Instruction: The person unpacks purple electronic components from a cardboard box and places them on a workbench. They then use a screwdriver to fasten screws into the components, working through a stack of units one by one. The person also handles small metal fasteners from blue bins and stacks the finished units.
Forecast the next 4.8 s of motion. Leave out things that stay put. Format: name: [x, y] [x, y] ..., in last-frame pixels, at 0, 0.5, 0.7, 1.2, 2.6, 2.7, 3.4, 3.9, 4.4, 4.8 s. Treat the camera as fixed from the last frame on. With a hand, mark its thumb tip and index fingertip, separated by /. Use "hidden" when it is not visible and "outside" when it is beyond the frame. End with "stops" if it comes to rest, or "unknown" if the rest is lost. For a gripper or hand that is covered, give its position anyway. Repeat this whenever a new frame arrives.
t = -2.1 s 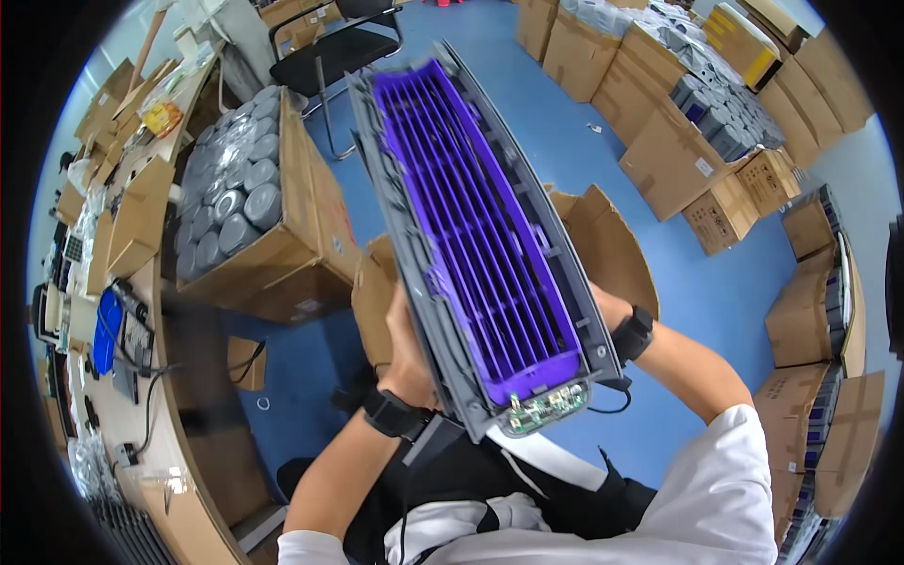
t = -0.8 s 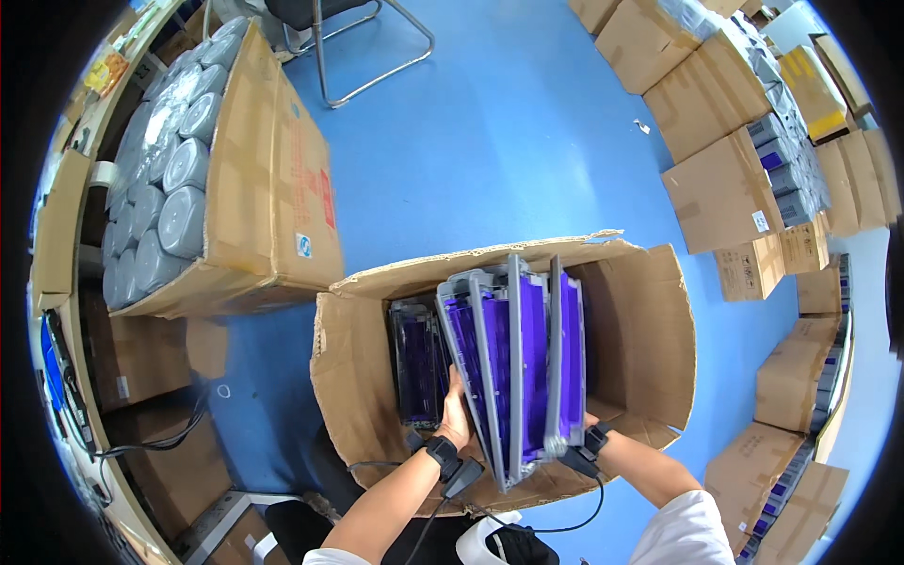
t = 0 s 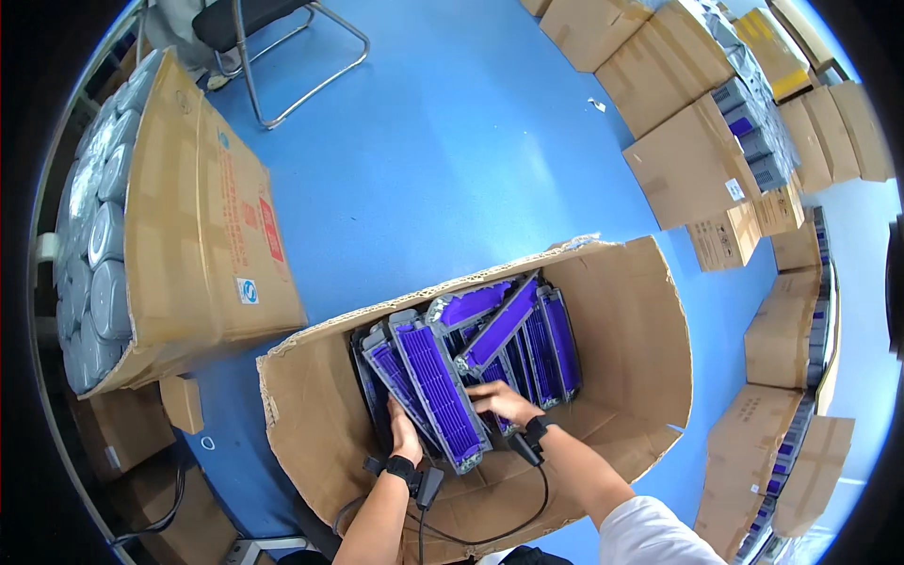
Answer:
stack of purple and grey grille units: [431, 388] [387, 389] [380, 391] [376, 379] [380, 400] stops
purple and grey grille unit: [473, 302] [473, 302] [473, 302] [467, 305] [475, 394] [486, 379] [437, 387] [445, 407] [445, 407] hidden
purple and grey grille unit: [501, 326] [517, 319] [530, 339] [531, 350] [531, 350] [531, 350] [531, 350] [531, 350] [531, 350] hidden
left hand: [390, 395]/[404, 389] [390, 414]/[361, 397] [386, 411]/[348, 395] [403, 420]/[379, 398] [425, 413]/[395, 386] [421, 418]/[393, 388] outside outside unknown
right hand: [476, 406]/[463, 388] [493, 333]/[532, 316] [509, 375]/[541, 337] [451, 303]/[473, 308] [492, 393]/[491, 384] [498, 378]/[501, 366] [453, 387]/[455, 350] [406, 447]/[397, 404] [410, 563]/[390, 555] outside

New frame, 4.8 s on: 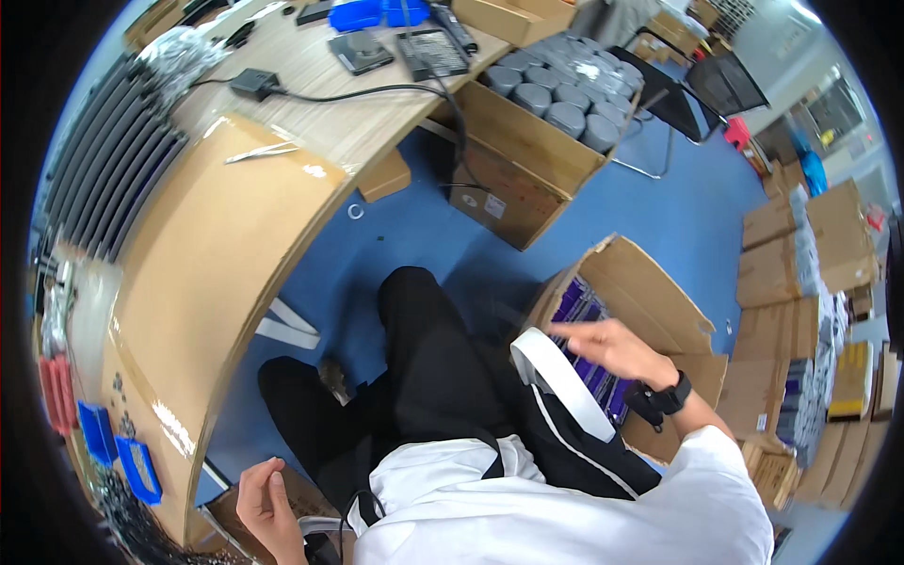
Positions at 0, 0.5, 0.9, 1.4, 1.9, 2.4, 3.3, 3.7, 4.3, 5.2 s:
left hand: [270, 472]/[273, 461] [224, 500]/[222, 490] [202, 505]/[199, 495] [215, 487]/[203, 476] [216, 433]/[175, 399] [217, 446]/[185, 391] [153, 428]/[116, 381] [73, 344]/[53, 316] [70, 258]/[62, 262] [50, 224]/[78, 210]
right hand: [574, 354]/[553, 343] [573, 466]/[579, 460] [528, 435]/[539, 428] [499, 414]/[512, 407] [179, 192]/[180, 172] [226, 262]/[207, 233] [132, 141]/[160, 108] [151, 111]/[177, 76] [165, 118]/[164, 94] [145, 58]/[157, 80]

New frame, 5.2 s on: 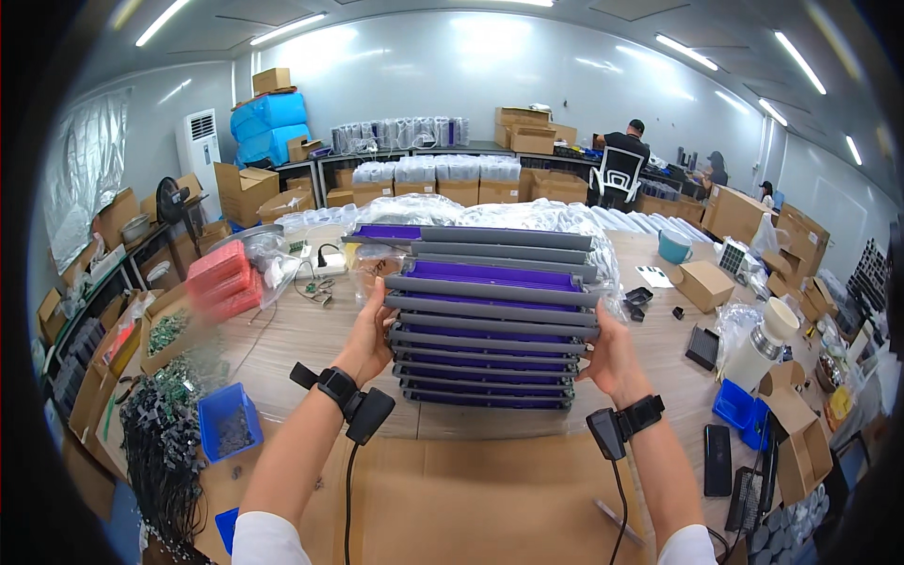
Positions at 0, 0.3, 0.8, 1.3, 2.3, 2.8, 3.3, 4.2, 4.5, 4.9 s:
purple and grey grille unit: [489, 287] [490, 276] [471, 384] [475, 401] [466, 510] [458, 561] outside outside stops
purple and grey grille unit: [489, 309] [490, 306] [472, 424] [477, 431] [463, 525] stops
purple and grey grille unit: [489, 328] [489, 325] [474, 441] [480, 443] [476, 467] stops
blue bin of screws: [229, 530] [229, 530] [229, 530] [229, 530] [229, 530] [229, 530] [256, 532] [244, 531] stops
left hand: [376, 278]/[410, 300] [368, 276]/[404, 288] [337, 394]/[376, 383] [365, 412]/[383, 397] [378, 520]/[358, 466] outside/[377, 532] [274, 560]/[246, 501] outside outside/[355, 560] outside/[373, 550]
right hand: [606, 296]/[579, 308] [609, 294]/[580, 299] [609, 398]/[581, 388] [589, 422]/[578, 393] [557, 495]/[564, 450] [536, 544]/[523, 504] outside/[477, 547] [337, 474]/[338, 471] [353, 512]/[359, 510] outside/[407, 564]

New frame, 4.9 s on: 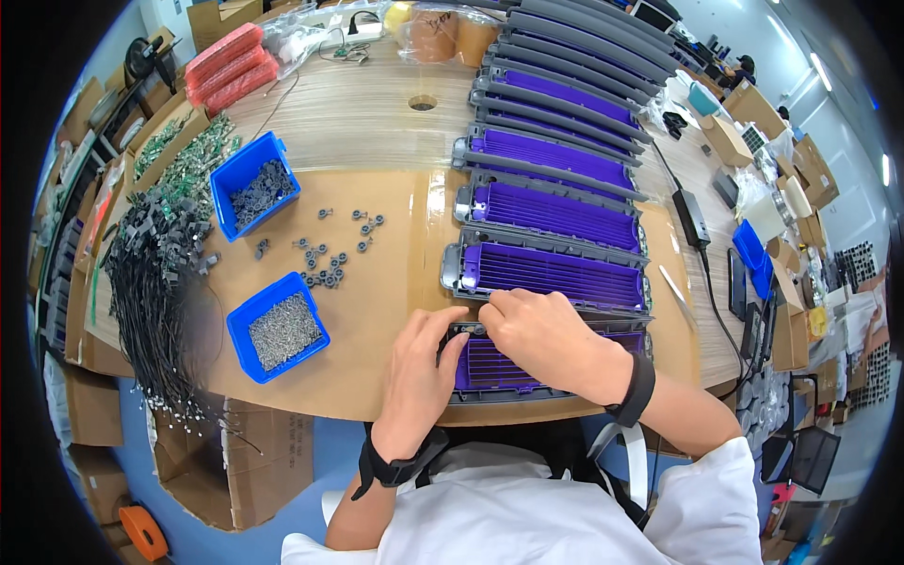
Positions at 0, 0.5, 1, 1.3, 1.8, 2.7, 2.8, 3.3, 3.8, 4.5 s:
purple and grey grille unit: [530, 364] [544, 374] [517, 375] [539, 371] [530, 375] [528, 377] [529, 376] [530, 376] [543, 377] [525, 385]
metal tweezers: [675, 292] [675, 292] [675, 292] [669, 287] [495, 341] [489, 343] [494, 344] [481, 342] [489, 298] [357, 241]
left hand: [459, 340]/[458, 310] [448, 346]/[451, 334] [443, 347]/[445, 335] [448, 350]/[448, 338] [456, 347]/[454, 335] [456, 349]/[454, 337] [457, 348]/[455, 334] [457, 348]/[454, 336] [463, 348]/[462, 336] [412, 333]/[411, 309]
right hand: [503, 330]/[503, 323] [475, 340]/[478, 333] [587, 327]/[575, 314] [678, 303]/[683, 298] [540, 347]/[534, 341] [535, 356]/[528, 346] [537, 348]/[531, 339] [531, 348]/[517, 336] [521, 313]/[524, 298] [382, 243]/[381, 232]

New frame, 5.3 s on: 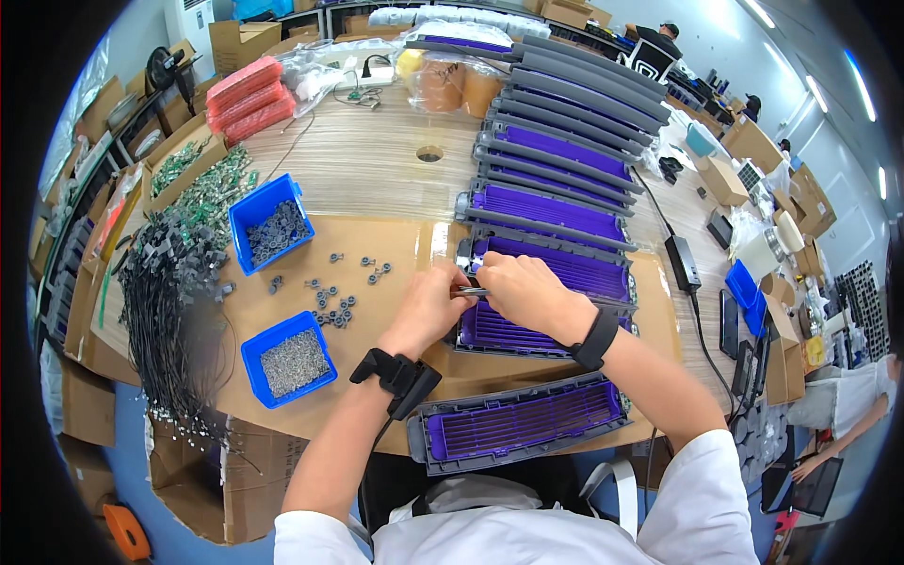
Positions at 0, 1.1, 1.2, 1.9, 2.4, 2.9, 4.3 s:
metal tweezers: [470, 292] [491, 301] [492, 301] [494, 304] [492, 297] [492, 298] [417, 248]
left hand: [470, 298]/[464, 287] [472, 305]/[472, 295] [473, 305]/[473, 295] [473, 304]/[472, 293] [472, 300]/[471, 296] [474, 300]/[472, 297] [475, 310]/[478, 301]
right hand: [494, 292]/[494, 287] [511, 304]/[499, 297] [510, 304]/[500, 297] [509, 306]/[501, 301] [523, 299]/[522, 297] [527, 302]/[525, 301] [434, 264]/[428, 246]

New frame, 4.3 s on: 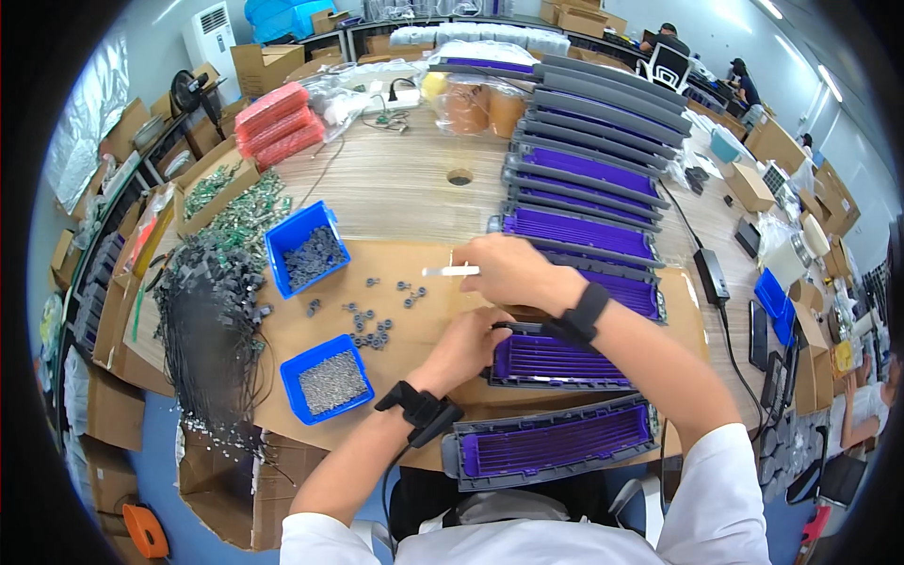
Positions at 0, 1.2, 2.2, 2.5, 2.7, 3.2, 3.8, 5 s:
purple and grey grille unit: [551, 439] [555, 444] [603, 419] [598, 420] [584, 426] stops
purple and grey grille unit: [565, 357] [575, 355] [585, 387] stops
purple and grey grille unit: [607, 291] [607, 291] [607, 291] [596, 284] [594, 295] [591, 319] [582, 323] [595, 308]
metal tweezers: [452, 271] [617, 332] [670, 332] [594, 306] [601, 321] [545, 278] [537, 301] [548, 295]
left hand: [509, 331]/[512, 322] [486, 510]/[499, 426] [511, 432]/[555, 383] [518, 450]/[533, 377] [511, 347]/[496, 299] [526, 301]/[528, 293] [531, 307]/[531, 298] [531, 302]/[532, 301]
right hand: [469, 287]/[462, 270] [626, 343]/[627, 329] [669, 354]/[669, 349] [611, 319]/[611, 308] [615, 336]/[613, 325] [553, 297]/[552, 285] [557, 303]/[550, 296] [580, 297]/[571, 294]

